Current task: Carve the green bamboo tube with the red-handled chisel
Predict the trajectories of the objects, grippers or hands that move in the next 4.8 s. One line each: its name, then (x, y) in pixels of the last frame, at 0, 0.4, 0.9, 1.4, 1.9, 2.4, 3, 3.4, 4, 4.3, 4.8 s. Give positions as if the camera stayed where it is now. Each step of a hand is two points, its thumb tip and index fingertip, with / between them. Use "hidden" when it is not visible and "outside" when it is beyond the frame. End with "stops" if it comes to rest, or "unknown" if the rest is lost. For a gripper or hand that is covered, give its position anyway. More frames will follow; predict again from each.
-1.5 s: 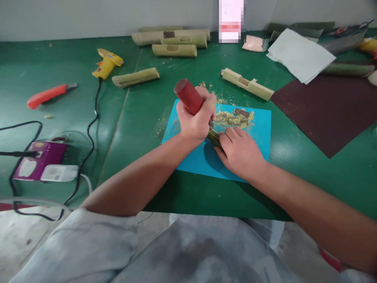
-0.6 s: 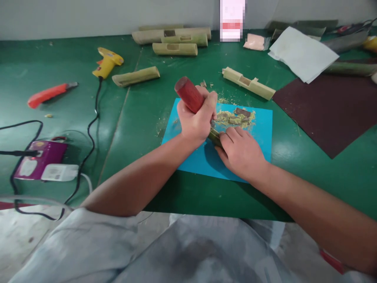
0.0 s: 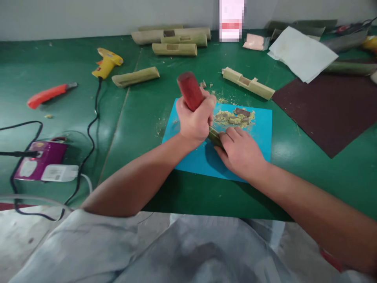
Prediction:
red-handled chisel: (197, 101) (193, 101) (195, 103) (194, 116) (189, 109) (154, 91) (159, 101) (205, 118) (200, 116) (199, 115) (203, 114)
green bamboo tube: (214, 138) (214, 137) (216, 137) (217, 137) (215, 138) (214, 130) (216, 129) (224, 137) (221, 136) stops
left hand: (218, 90)/(209, 111) (201, 85)/(206, 108) (211, 87)/(211, 113) (214, 101)/(210, 118) (204, 93)/(202, 114) (165, 57)/(186, 99) (199, 80)/(200, 111) (229, 118)/(222, 122) (216, 120)/(217, 118) (216, 118)/(215, 118) (221, 113)/(217, 118)
right hand: (216, 145)/(218, 143) (215, 146)/(220, 141) (217, 143)/(222, 139) (217, 143)/(220, 142) (216, 144)/(219, 144) (220, 139)/(221, 132) (221, 139)/(221, 128) (223, 141)/(225, 139) stops

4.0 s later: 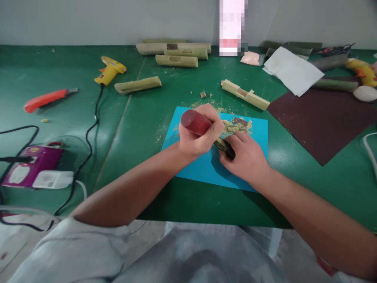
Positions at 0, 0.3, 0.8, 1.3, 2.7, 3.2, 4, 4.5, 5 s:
red-handled chisel: (202, 127) (201, 125) (204, 124) (208, 126) (212, 128) (206, 120) (208, 123) (203, 117) (209, 120)
left hand: (217, 130)/(217, 128) (217, 129)/(215, 127) (222, 125)/(217, 128) (227, 128)/(226, 130) (235, 121)/(224, 136) (229, 111)/(221, 129) (232, 120)/(221, 132) (226, 111)/(218, 128) (233, 119)/(219, 131)

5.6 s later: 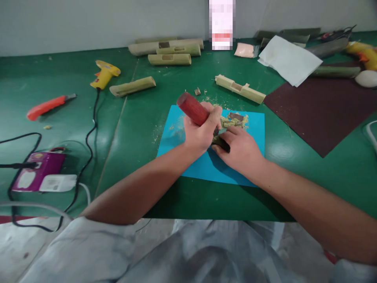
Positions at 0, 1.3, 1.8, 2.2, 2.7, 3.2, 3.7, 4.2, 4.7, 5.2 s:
red-handled chisel: (199, 115) (198, 117) (195, 120) (193, 119) (201, 129) (200, 130) (178, 114) (142, 90) (117, 80) (88, 57)
green bamboo tube: (217, 141) (216, 143) (216, 141) (214, 141) (220, 144) (219, 142) (214, 138) (211, 136) (209, 142) (201, 138)
left hand: (222, 110)/(214, 125) (218, 110)/(210, 129) (215, 108)/(212, 123) (209, 113)/(209, 118) (220, 117)/(214, 130) (217, 118)/(210, 132) (191, 97)/(196, 116) (130, 61)/(164, 93) (100, 42)/(147, 84) unknown
right hand: (216, 145)/(219, 146) (213, 145)/(218, 149) (215, 144)/(219, 147) (215, 144)/(219, 148) (216, 143)/(217, 147) (216, 143)/(220, 147) (224, 138)/(219, 134) (222, 125)/(205, 123) (196, 132)/(193, 135) (214, 132)/(213, 128)

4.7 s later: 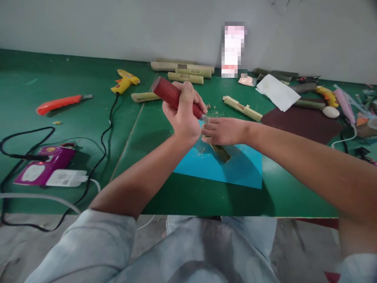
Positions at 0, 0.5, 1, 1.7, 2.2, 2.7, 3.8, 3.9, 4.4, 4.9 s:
red-handled chisel: (180, 99) (181, 89) (208, 115) (209, 119) (209, 120) (206, 124) (206, 120) (206, 121) (207, 123) (207, 119)
left hand: (185, 80)/(193, 102) (197, 63)/(197, 99) (227, 103)/(216, 118) (227, 110)/(218, 124) (224, 111)/(217, 124) (222, 115)/(215, 125) (213, 110)/(214, 121) (214, 112)/(215, 122) (217, 116)/(217, 124) (214, 109)/(214, 124)
right hand: (209, 139)/(203, 142) (224, 140)/(222, 137) (224, 151)/(228, 147) (224, 153)/(226, 150) (222, 152)/(224, 148) (218, 151)/(221, 150) stops

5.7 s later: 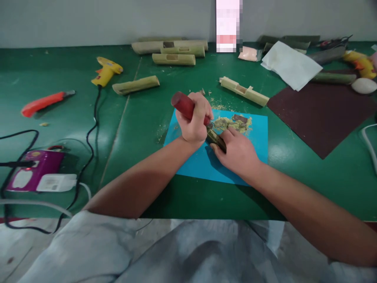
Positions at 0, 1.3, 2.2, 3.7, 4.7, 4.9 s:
red-handled chisel: (192, 111) (188, 104) (191, 106) (204, 107) (205, 110) (204, 111)
left hand: (192, 99)/(208, 115) (168, 90)/(199, 107) (188, 87)/(203, 116) (187, 93)/(216, 100) (207, 95)/(221, 103) (204, 96)/(223, 102)
right hand: (213, 143)/(219, 143) (214, 142)/(219, 142) (214, 143)/(218, 143) (231, 147)/(223, 140) (230, 147)/(223, 140) (225, 148)/(222, 140)

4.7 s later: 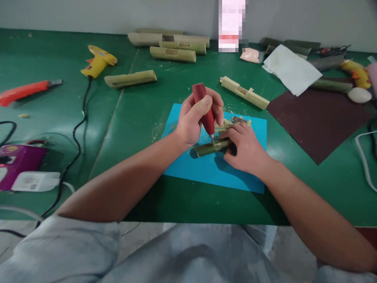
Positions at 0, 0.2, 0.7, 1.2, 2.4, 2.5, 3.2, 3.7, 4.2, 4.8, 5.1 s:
red-handled chisel: (205, 111) (204, 112) (204, 118) (204, 133) (194, 161) (194, 161) (197, 152) (191, 132) (196, 129) (202, 125) (206, 121)
green bamboo tube: (213, 147) (212, 146) (219, 142) (221, 142) (217, 138) (217, 137) (217, 134) (219, 135) stops
left hand: (208, 95)/(222, 105) (205, 97)/(224, 104) (210, 121)/(222, 103) (226, 133)/(218, 133) (204, 159)/(212, 145) (205, 159)/(212, 145) (215, 150)/(218, 146) (211, 140)/(214, 137) unknown
right hand: (228, 150)/(221, 142) (223, 150)/(220, 142) (223, 146)/(224, 143) (222, 145)/(226, 144) (220, 142)/(223, 140) stops

